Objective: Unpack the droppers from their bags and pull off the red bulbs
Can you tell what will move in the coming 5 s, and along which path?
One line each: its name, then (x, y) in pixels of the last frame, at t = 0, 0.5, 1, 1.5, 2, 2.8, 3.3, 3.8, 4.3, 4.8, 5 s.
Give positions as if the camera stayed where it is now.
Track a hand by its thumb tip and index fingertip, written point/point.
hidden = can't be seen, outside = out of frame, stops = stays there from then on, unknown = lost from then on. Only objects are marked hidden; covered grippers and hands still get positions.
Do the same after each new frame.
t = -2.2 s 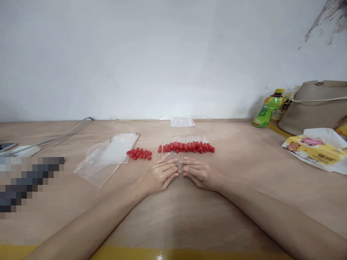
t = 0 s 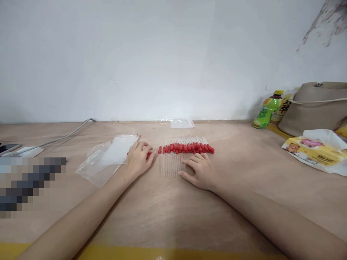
red rubber bulb: (160, 149) (166, 156) (173, 164) (174, 168) hidden hidden hidden hidden (143, 144) (128, 146) (127, 146)
clear glass dropper tube: (161, 142) (160, 139) (185, 165) (182, 168) (183, 172) (182, 172) (182, 175) (183, 176) (190, 156) (184, 165) (184, 165)
left hand: (155, 152)/(153, 150) (159, 141)/(154, 146) (170, 168)/(168, 168) (176, 170)/(179, 166) (176, 172)/(181, 170) (174, 175)/(178, 172) (177, 175)/(181, 173) (175, 177)/(179, 176) (143, 145)/(147, 143) (135, 145)/(132, 145) (134, 143)/(132, 146)
right hand: (181, 173)/(183, 164) (187, 163)/(184, 156) (187, 171)/(183, 157) (184, 171)/(180, 165) (184, 172)/(181, 171) (185, 176)/(181, 173) (184, 178)/(180, 175) (186, 179)/(179, 175) (196, 160)/(191, 155) (192, 162)/(190, 163) (185, 166)/(186, 162)

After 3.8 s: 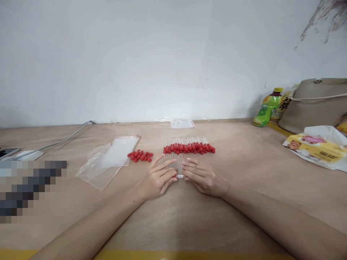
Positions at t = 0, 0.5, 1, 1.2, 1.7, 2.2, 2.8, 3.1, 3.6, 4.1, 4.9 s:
red rubber bulb: hidden (143, 145) (128, 147) (127, 148) (129, 153) stops
clear glass dropper tube: (184, 176) (191, 156) (184, 165) (184, 165) hidden hidden hidden hidden hidden hidden hidden
red rubber bulb: hidden (165, 151) (165, 151) (165, 151) (165, 151) (165, 151) (163, 147) (171, 162) (170, 166) hidden hidden
clear glass dropper tube: hidden hidden hidden hidden (166, 142) (166, 142) (169, 136) (186, 153) (185, 165) (184, 171) (184, 176)
left hand: (176, 178)/(180, 177) (143, 146)/(147, 144) (135, 146)/(132, 147) (134, 144)/(131, 147) (124, 142)/(125, 147) (170, 151)/(162, 150) (161, 150)/(160, 151) (166, 167)/(168, 164) (165, 168)/(167, 165) (179, 177)/(183, 169) (176, 179)/(180, 178)
right hand: (187, 180)/(180, 176) (197, 160)/(191, 155) (192, 162)/(190, 163) (186, 167)/(187, 162) (185, 167)/(186, 162) (189, 162)/(189, 161) (191, 161)/(187, 163) (190, 163)/(185, 161) (193, 168)/(188, 156) (186, 173)/(183, 171) (187, 178)/(184, 178)

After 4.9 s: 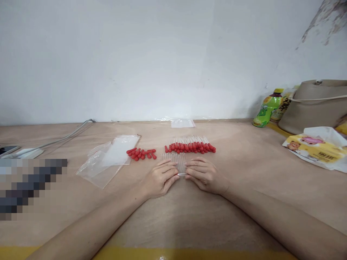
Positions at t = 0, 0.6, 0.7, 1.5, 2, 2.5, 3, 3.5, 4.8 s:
clear glass dropper tube: (185, 175) (194, 155) (193, 155) (187, 165) hidden hidden hidden hidden hidden
red rubber bulb: (166, 149) (166, 149) (166, 149) (166, 149) (167, 153) (168, 157) (176, 166) hidden (172, 173)
clear glass dropper tube: (167, 142) (167, 142) (167, 142) (167, 142) (175, 147) (183, 152) (187, 168) (187, 170) (187, 173)
left hand: (177, 178)/(181, 177) (142, 147)/(144, 141) (142, 148)/(142, 144) (151, 152)/(151, 150) (167, 144)/(161, 146) (170, 158)/(167, 158) (178, 169)/(179, 165) (181, 172)/(184, 168) (170, 173)/(175, 174)
right hand: (188, 177)/(185, 177) (200, 159)/(197, 156) (201, 159)/(198, 158) (188, 169)/(187, 164) (193, 159)/(190, 162) (198, 157)/(199, 143) (188, 170)/(185, 166) (187, 172)/(181, 169) (196, 174)/(188, 171)

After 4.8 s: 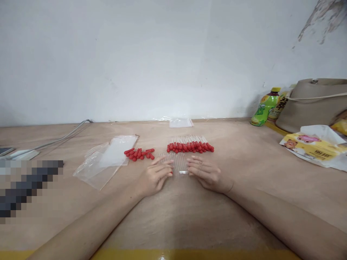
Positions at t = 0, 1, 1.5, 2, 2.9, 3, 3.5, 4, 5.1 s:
red rubber bulb: (171, 173) (131, 151) hidden hidden hidden hidden hidden hidden hidden
clear glass dropper tube: (186, 173) (193, 159) (187, 166) (187, 166) hidden hidden hidden hidden hidden
red rubber bulb: (168, 149) (168, 149) (168, 149) (168, 149) (162, 144) (162, 146) (174, 166) (176, 169) hidden
clear glass dropper tube: hidden hidden hidden hidden (163, 136) (161, 134) (186, 162) (185, 169) (185, 172)
left hand: (169, 173)/(174, 174) (139, 149)/(138, 148) (144, 154)/(143, 152) (146, 152)/(141, 152) (162, 145)/(160, 149) (161, 149)/(159, 151) (168, 169)/(169, 167) (178, 172)/(181, 165) (178, 175)/(182, 171)
right hand: (194, 174)/(187, 171) (197, 160)/(195, 160) (191, 165)/(191, 164) (190, 167)/(189, 165) (195, 159)/(191, 157) (195, 158)/(192, 151) (189, 170)/(184, 160) (186, 170)/(184, 167) (187, 175)/(184, 175)

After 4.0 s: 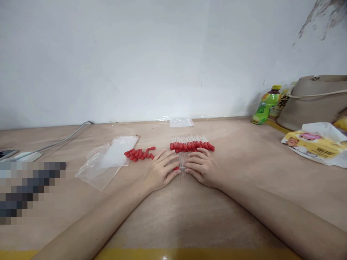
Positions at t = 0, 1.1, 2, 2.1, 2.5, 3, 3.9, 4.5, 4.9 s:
red rubber bulb: (177, 168) hidden hidden hidden hidden (177, 175) (140, 149) hidden hidden
clear glass dropper tube: (185, 168) (185, 172) (185, 172) (185, 172) (186, 173) (186, 174) (193, 157) (190, 165) hidden
left hand: (179, 172)/(181, 164) (179, 175)/(182, 171) (180, 175)/(183, 170) (180, 175)/(184, 171) (178, 175)/(181, 174) (178, 176)/(182, 175) (146, 149)/(143, 148) (151, 151)/(148, 148) (171, 149)/(168, 147)
right hand: (187, 169)/(184, 166) (187, 174)/(185, 174) (185, 175)/(180, 172) (186, 175)/(182, 174) (187, 175)/(184, 174) (191, 176)/(184, 174) (199, 160)/(197, 161) (187, 171)/(189, 163) (187, 171)/(187, 161)

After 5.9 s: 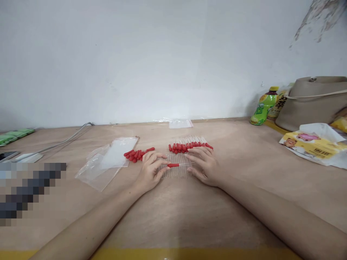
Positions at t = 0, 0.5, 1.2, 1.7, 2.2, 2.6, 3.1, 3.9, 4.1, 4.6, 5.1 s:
red rubber bulb: (173, 165) hidden hidden (162, 170) (148, 148) hidden hidden hidden hidden hidden hidden
clear glass dropper tube: (186, 165) (185, 171) (184, 174) (194, 165) (198, 159) (194, 163) (192, 166) hidden hidden hidden hidden
glass dropper with red bulb: hidden (171, 145) (171, 145) (171, 145) (171, 145) (171, 145) (171, 145) (170, 144) (170, 144) (174, 162) (180, 172)
left hand: (168, 166)/(170, 164) (180, 174)/(182, 167) (179, 175)/(182, 174) (164, 169)/(168, 167) (149, 149)/(151, 147) (155, 153)/(153, 154) (158, 156)/(154, 150) unknown
right hand: (190, 169)/(186, 156) (186, 171)/(183, 168) (187, 176)/(183, 175) (195, 167)/(189, 165) (203, 159)/(200, 159) (199, 160)/(197, 161) (190, 165)/(192, 163) (194, 161)/(190, 157) (195, 159)/(191, 157) (195, 164)/(198, 145) (188, 174)/(185, 171)

